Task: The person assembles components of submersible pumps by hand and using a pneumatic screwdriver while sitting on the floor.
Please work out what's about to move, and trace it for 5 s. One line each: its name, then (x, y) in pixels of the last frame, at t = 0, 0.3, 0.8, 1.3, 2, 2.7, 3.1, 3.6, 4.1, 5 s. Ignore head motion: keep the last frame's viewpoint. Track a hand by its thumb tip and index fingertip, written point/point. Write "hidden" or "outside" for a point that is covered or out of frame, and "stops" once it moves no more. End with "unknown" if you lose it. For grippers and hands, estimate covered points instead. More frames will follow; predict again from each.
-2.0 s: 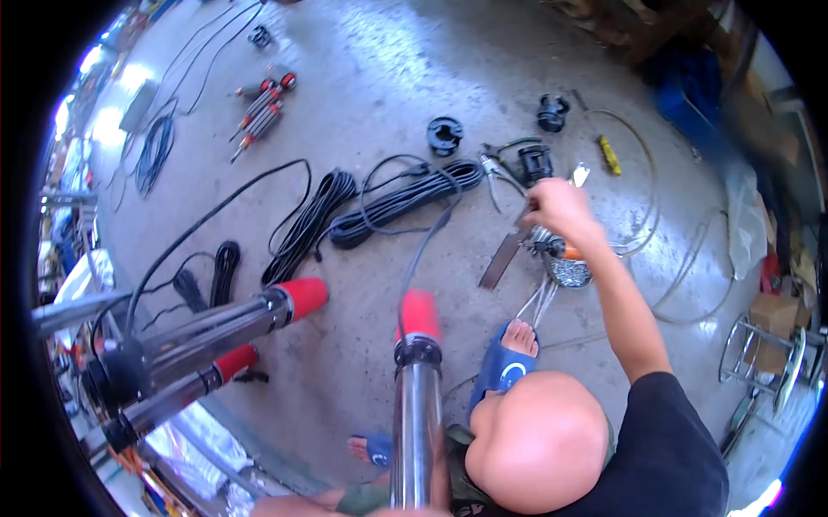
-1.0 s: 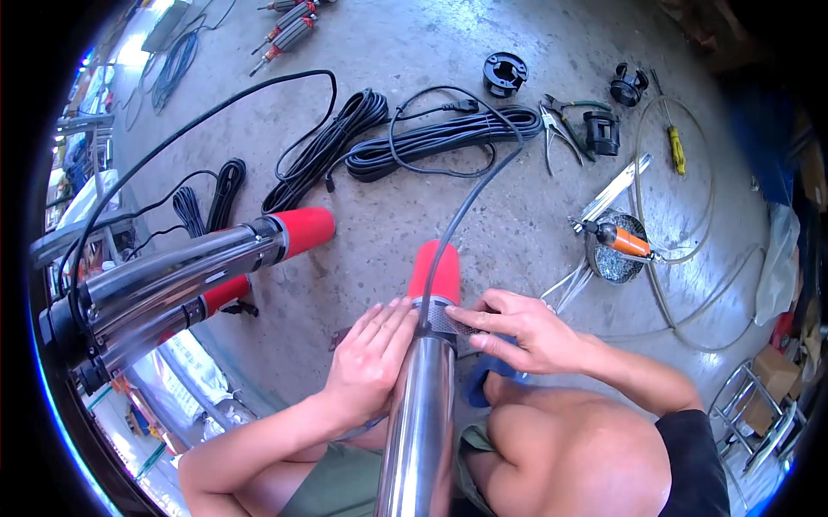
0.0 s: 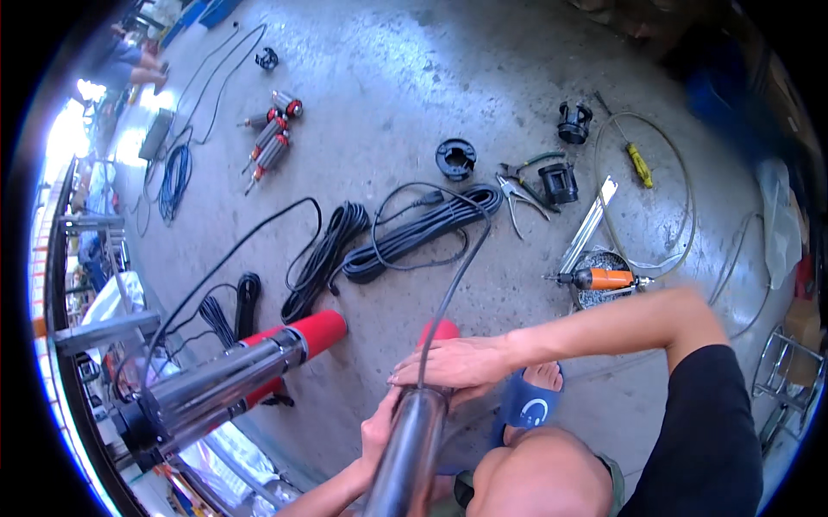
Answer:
steel submersible pump with red base: (413, 433) (369, 234) (411, 274) (413, 279) (419, 276) (418, 277) (414, 280) (416, 279) stops
perforated metal mesh strip: (427, 384) (397, 299) (419, 313) (420, 315) (429, 311) (425, 309) (422, 311) (424, 310) stops
small silver screw: hidden hidden hidden hidden hidden hidden (569, 310) (439, 296) (437, 299) hidden
left hand: (415, 414)/(400, 382) (375, 292)/(385, 286) (426, 304)/(417, 307) (422, 311)/(412, 303) (448, 319)/(417, 301) (452, 304)/(431, 289) stops
right hand: (449, 411)/(394, 377) (388, 311)/(393, 273) (420, 317)/(427, 295) (432, 299)/(443, 287) (435, 301)/(443, 291) (601, 300)/(609, 296) (569, 313)/(570, 309) (440, 295)/(445, 288) (440, 298)/(444, 291) (608, 256)/(604, 267)

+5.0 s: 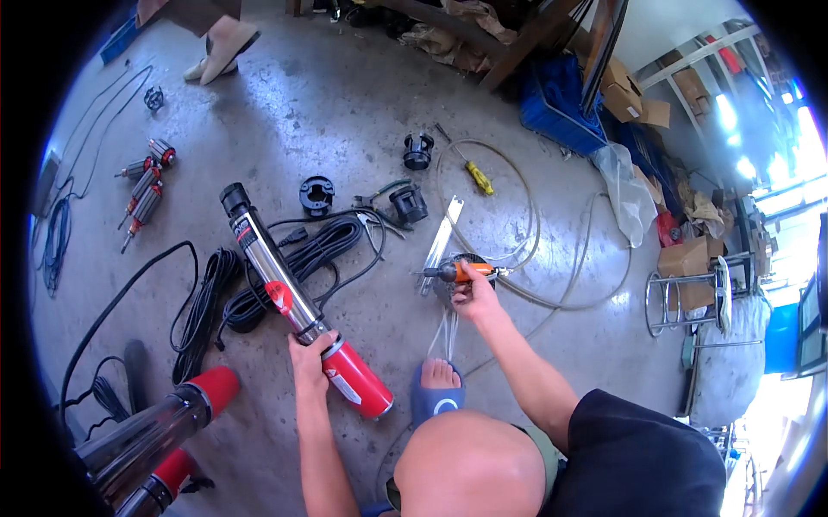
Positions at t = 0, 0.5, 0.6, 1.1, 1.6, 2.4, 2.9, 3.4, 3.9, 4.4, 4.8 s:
orange pneumatic screwdriver: (466, 271) (578, 162) (526, 180) (354, 306) (359, 298) (359, 299) (367, 310) (364, 302) (544, 305) (557, 273) (465, 293)
left hand: (332, 335)/(308, 324) (331, 335)/(308, 325) (333, 333)/(308, 323) (335, 330)/(309, 323) (335, 332)/(309, 324) (334, 331)/(308, 324) (337, 331)/(311, 324) (333, 330)/(308, 322) (473, 287)/(471, 286) (481, 276)/(478, 278) (371, 316)/(379, 304)
right hand: (465, 258)/(463, 269) (597, 178)/(575, 133) (571, 189)/(485, 122) (325, 299)/(322, 272) (342, 291)/(342, 272) (342, 294)/(344, 276) (346, 307)/(349, 295) (338, 303)/(338, 286) (520, 296)/(524, 274) (536, 266)/(540, 241) (453, 284)/(452, 252)

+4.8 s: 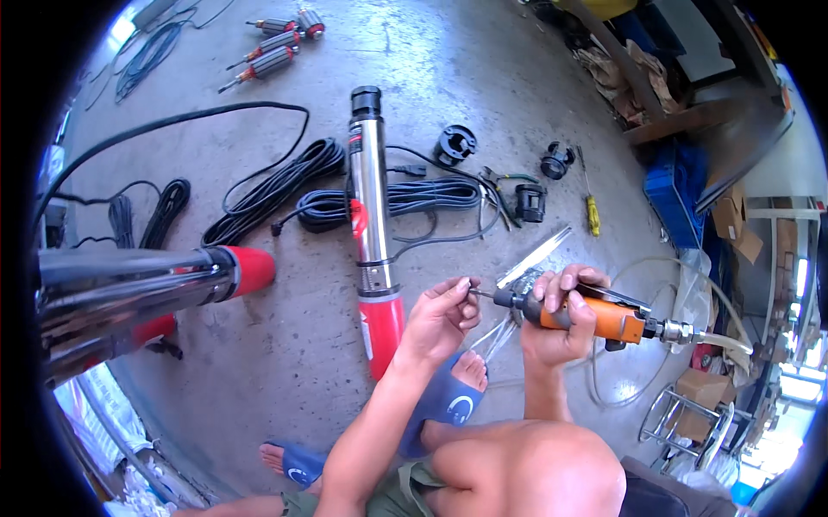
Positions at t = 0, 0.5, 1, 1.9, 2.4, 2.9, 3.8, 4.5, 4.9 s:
steel submersible pump with red base: (373, 237) (373, 237) (373, 237) (375, 243) (382, 242) (389, 252) (391, 263) stops
perforated metal mesh strip: (376, 278) (376, 278) (376, 278) (377, 276) (384, 277) (399, 293) (409, 311) (393, 308) (393, 308)
orange pneumatic screwdriver: (598, 317) (458, 324) (429, 295) (434, 299) (453, 300) (496, 299) (607, 295) (680, 325) (712, 303)
small silver screw: (472, 290) (391, 287) (390, 282) hidden hidden hidden hidden hidden hidden
left hand: (462, 287)/(476, 280) (387, 287)/(394, 291) (384, 285)/(389, 289) (372, 238)/(379, 256) (383, 243)/(381, 255) (406, 267)/(381, 271) (412, 279)/(376, 286) (542, 320)/(541, 320) (566, 270)/(560, 269)
right hand: (576, 302)/(589, 273) (419, 304)/(431, 288) (392, 284)/(396, 268) (391, 287)/(398, 278) (411, 287)/(416, 278) (465, 284)/(475, 264) (589, 284)/(593, 265) (664, 306)/(674, 281) (699, 280)/(709, 251)

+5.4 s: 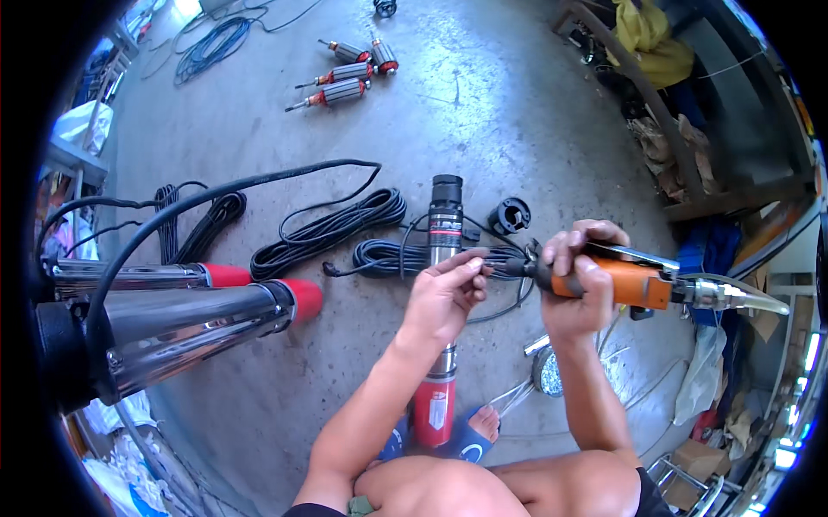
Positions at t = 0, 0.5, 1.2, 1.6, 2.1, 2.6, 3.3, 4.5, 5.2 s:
steel submersible pump with red base: (441, 323) (441, 323) (441, 323) (441, 323) (441, 323) (441, 323) (441, 323) (452, 311) (431, 316)
orange pneumatic screwdriver: (615, 282) (571, 264) (517, 208) (483, 195) (489, 192) (491, 186) (529, 217) (507, 189) (592, 350)
small silver screw: (485, 265) (462, 251) (452, 217) hidden hidden hidden hidden hidden hidden
left hand: (475, 259)/(487, 251) (452, 243)/(463, 245) (441, 220)/(448, 219) (438, 222)/(447, 219) (385, 235)/(390, 226) (407, 222)/(418, 230) (435, 222)/(441, 230) (464, 324)/(429, 285) (449, 339)/(410, 318)
right hand: (585, 264)/(596, 227) (537, 248)/(550, 221) (484, 194)/(494, 177) (446, 192)/(443, 184) (449, 192)/(447, 180) (450, 188)/(450, 182) (495, 204)/(502, 185) (463, 187)/(469, 178) (569, 348)/(570, 348)

